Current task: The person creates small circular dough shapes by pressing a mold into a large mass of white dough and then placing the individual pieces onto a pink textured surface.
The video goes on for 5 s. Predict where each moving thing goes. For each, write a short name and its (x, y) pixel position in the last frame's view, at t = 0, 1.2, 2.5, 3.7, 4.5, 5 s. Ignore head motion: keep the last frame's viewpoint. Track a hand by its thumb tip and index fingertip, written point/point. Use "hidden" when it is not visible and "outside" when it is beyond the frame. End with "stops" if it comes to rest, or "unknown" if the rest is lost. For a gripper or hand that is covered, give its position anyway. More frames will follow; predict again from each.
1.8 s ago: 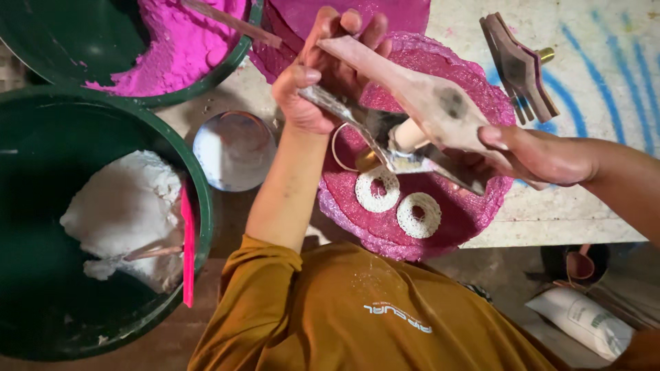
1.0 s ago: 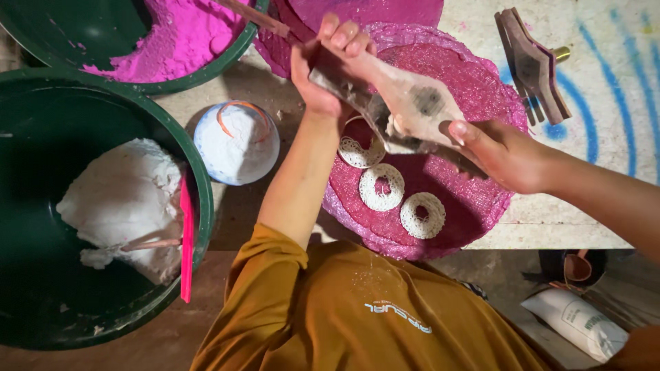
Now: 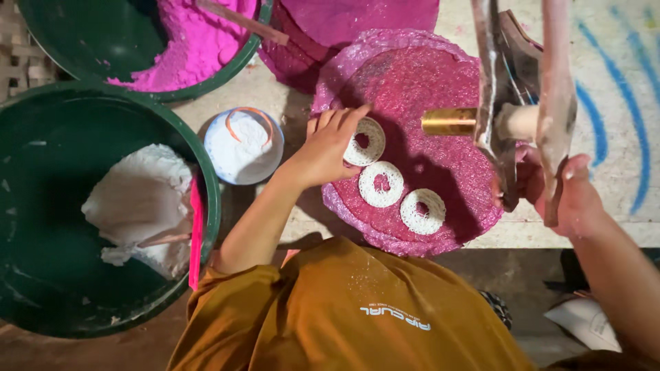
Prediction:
wooden press base with brass nozzle: (490, 124) (390, 100) (534, 111) (389, 341) outside outside
wooden press plunger: (552, 118) (409, 69) (578, 115) (448, 350) outside outside
thin ring mold: (363, 140) (386, 105) (382, 102) (423, 93) stops
left hand: (354, 172)/(364, 108) outside/(329, 16) (391, 134)/(376, 70) (391, 338)/(415, 295) outside outside
right hand: (590, 162)/(505, 162) (441, 84)/(447, 128) (597, 155)/(520, 158) outside/(460, 298) outside (129, 213)/(118, 207)

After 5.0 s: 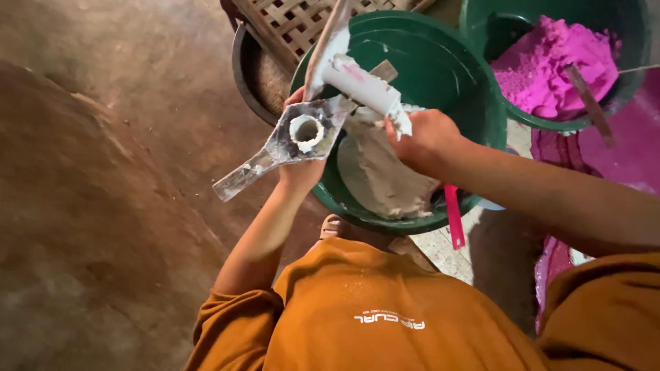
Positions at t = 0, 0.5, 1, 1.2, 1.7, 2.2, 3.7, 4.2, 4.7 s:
wooden press base with brass nozzle: (305, 131) (312, 121) (368, 148) (375, 140) (379, 143) (366, 135) (360, 89) (333, 85) (339, 105)
wooden press plunger: (345, 70) (348, 60) (434, 97) (442, 96) (447, 98) (445, 90) (402, 4) (407, 57) (398, 56)
wooden dough spatula: (397, 186) (393, 188) (474, 149) (423, 143) (427, 149) (433, 141) (431, 97) (480, 74) (456, 84)
left hand: (337, 120)/(314, 91) (343, 111)/(320, 80) (389, 144)/(402, 88) (413, 160)/(411, 106) (393, 162)/(409, 98) (395, 157)/(402, 112) (379, 98)/(375, 69) (349, 117)/(353, 100) (339, 134)/(354, 103)
right hand: (403, 143)/(395, 133) (416, 200)/(404, 188) (516, 162)/(503, 155) (449, 158)/(445, 148) (444, 169)/(444, 161) (470, 164)/(465, 152) (446, 147)/(441, 122) (491, 124)/(481, 119) (480, 120)/(479, 89)

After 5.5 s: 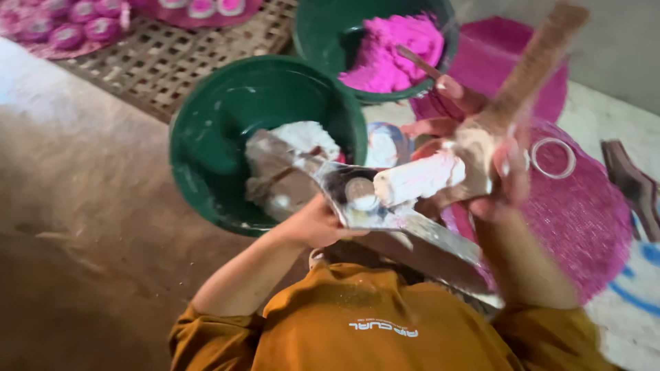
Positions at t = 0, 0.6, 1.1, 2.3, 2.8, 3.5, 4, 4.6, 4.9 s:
wooden press base with brass nozzle: (361, 196) (507, 231) (659, 236) (575, 194) (523, 187) (503, 161) (485, 173) (632, 216) (657, 230)
wooden press plunger: (466, 163) (578, 237) outside (617, 228) (576, 171) (533, 155) (515, 163) outside outside
thin ring mold: (553, 158) (553, 158) (553, 158) (480, 176) (475, 178) (475, 178) (475, 178) (494, 175) (539, 188)
round pink textured mat: (552, 211) (552, 211) (483, 198) (542, 188) stops
left hand: (369, 228)/(377, 184) (532, 246)/(529, 234) (450, 118)/(449, 122) (466, 199)/(475, 135) (492, 102)/(517, 90) (461, 86)/(479, 90) (449, 92)/(468, 95) (475, 201)/(500, 142) (512, 208)/(549, 161)
right hand: (501, 157)/(474, 82) (566, 274)/(605, 196) outside/(633, 258) (602, 262)/(564, 229) (600, 192)/(542, 218) (560, 173)/(542, 192) (541, 188)/(525, 222) outside/(610, 242) outside/(624, 257)

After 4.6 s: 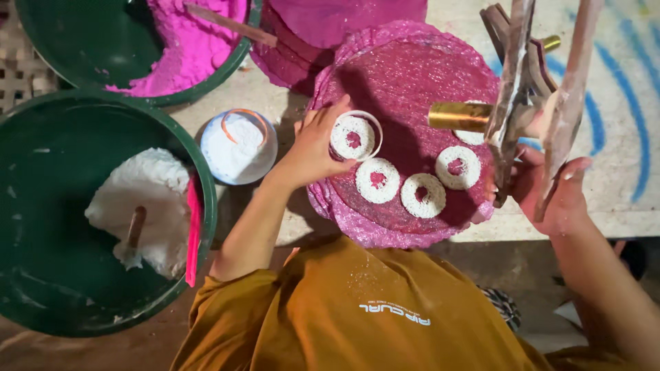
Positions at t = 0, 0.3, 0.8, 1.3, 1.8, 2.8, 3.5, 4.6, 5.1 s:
wooden press base with brass nozzle: (500, 118) (527, 122) (459, 146) (419, 130) (418, 115) (588, 157) (478, 148) outside outside
wooden press plunger: (559, 122) (583, 134) (504, 137) (441, 106) (442, 102) (638, 161) (534, 171) outside outside
thin ring mold: (357, 136) (411, 124) (417, 135) (417, 135) (417, 135) (415, 134) (411, 112) stops
wooden dough spatula: (135, 230) (135, 230) (135, 230) (135, 230) (135, 230) (135, 230) (135, 230) hidden (104, 272)
left hand: (356, 167)/(349, 94) (400, 151)/(410, 87) (400, 67)/(454, 50) (325, 35)/(355, 56) (339, 23)/(363, 50) (410, 164)/(423, 92) (457, 193)/(466, 171) outside/(17, 339) outside
right hand: (596, 164)/(495, 148) (622, 176)/(512, 157) (521, 163)/(480, 180) (471, 120)/(475, 153) (468, 114)/(469, 125) outside/(569, 193) (547, 231)/(531, 208) outside (138, 261)/(85, 248)

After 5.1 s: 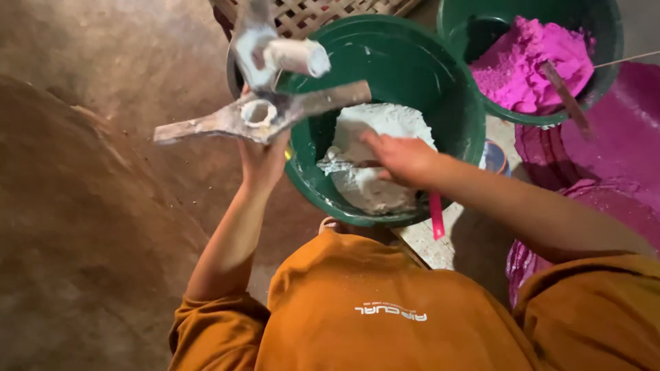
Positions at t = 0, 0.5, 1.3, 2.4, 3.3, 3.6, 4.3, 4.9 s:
wooden press base with brass nozzle: (259, 115) (316, 127) (344, 116) (321, 92) (338, 107) (346, 122) (346, 131) (324, 78)
wooden press plunger: (268, 52) (357, 59) (379, 56) (350, 32) (359, 23) (391, 71) (395, 97) (351, 18)
wooden dough spatula: (359, 165) (417, 140) (426, 104) (369, 130) (407, 105) (385, 124) (416, 146) (378, 132)
left hand: (299, 120)/(269, 86) (340, 101)/(330, 68) (358, 111)/(349, 73) (346, 90)/(333, 70) (345, 88)/(345, 67) (365, 135)/(360, 94) (366, 146)/(365, 93) (355, 85)/(315, 26)
right hand: (381, 178)/(365, 141) (462, 152)/(448, 148) (455, 120)/(449, 114) (393, 169)/(390, 134) (453, 130)/(434, 130) (416, 150)/(399, 136) (386, 157)/(385, 149) (405, 163)/(397, 147)

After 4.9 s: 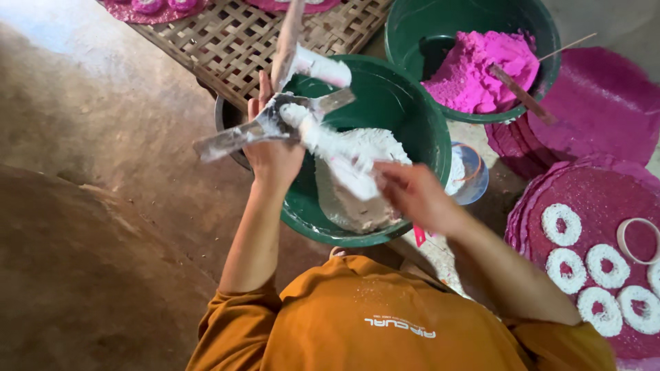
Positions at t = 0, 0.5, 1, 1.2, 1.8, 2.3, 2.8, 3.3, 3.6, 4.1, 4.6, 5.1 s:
wooden press base with brass nozzle: (284, 116) (235, 92) (498, 222) (543, 250) (641, 246) outside outside outside (615, 271) (612, 209) (601, 207) (590, 204)
wooden press plunger: (296, 60) (242, 27) outside outside outside outside outside outside outside outside (642, 197) (631, 196)
thin ring mold: (639, 241) (639, 241) (639, 241) (639, 241) (639, 241) (639, 241) (639, 241) (595, 210) stops
round pink textured mat: (593, 253) (593, 253) (593, 253) (593, 253) (593, 253) (554, 223) (637, 237) (646, 233) stops
wooden dough spatula: (345, 155) (345, 170) (380, 176) (397, 179) (463, 191) stops
left hand: (314, 117)/(264, 73) (270, 94)/(251, 76) (510, 256)/(526, 217) (558, 282)/(568, 252) (608, 248)/(632, 228) (489, 149)/(486, 142) (530, 242)/(535, 175) (580, 223)/(588, 159) (636, 160)/outside (577, 115)/(601, 111) (567, 120)/(584, 120) (560, 107)/(587, 115)
right hand: (377, 179)/(367, 165) (372, 184)/(354, 154) outside outside outside/(659, 289) outside outside outside outside/(594, 305) outside/(645, 225) outside/(644, 256) outside/(617, 259)

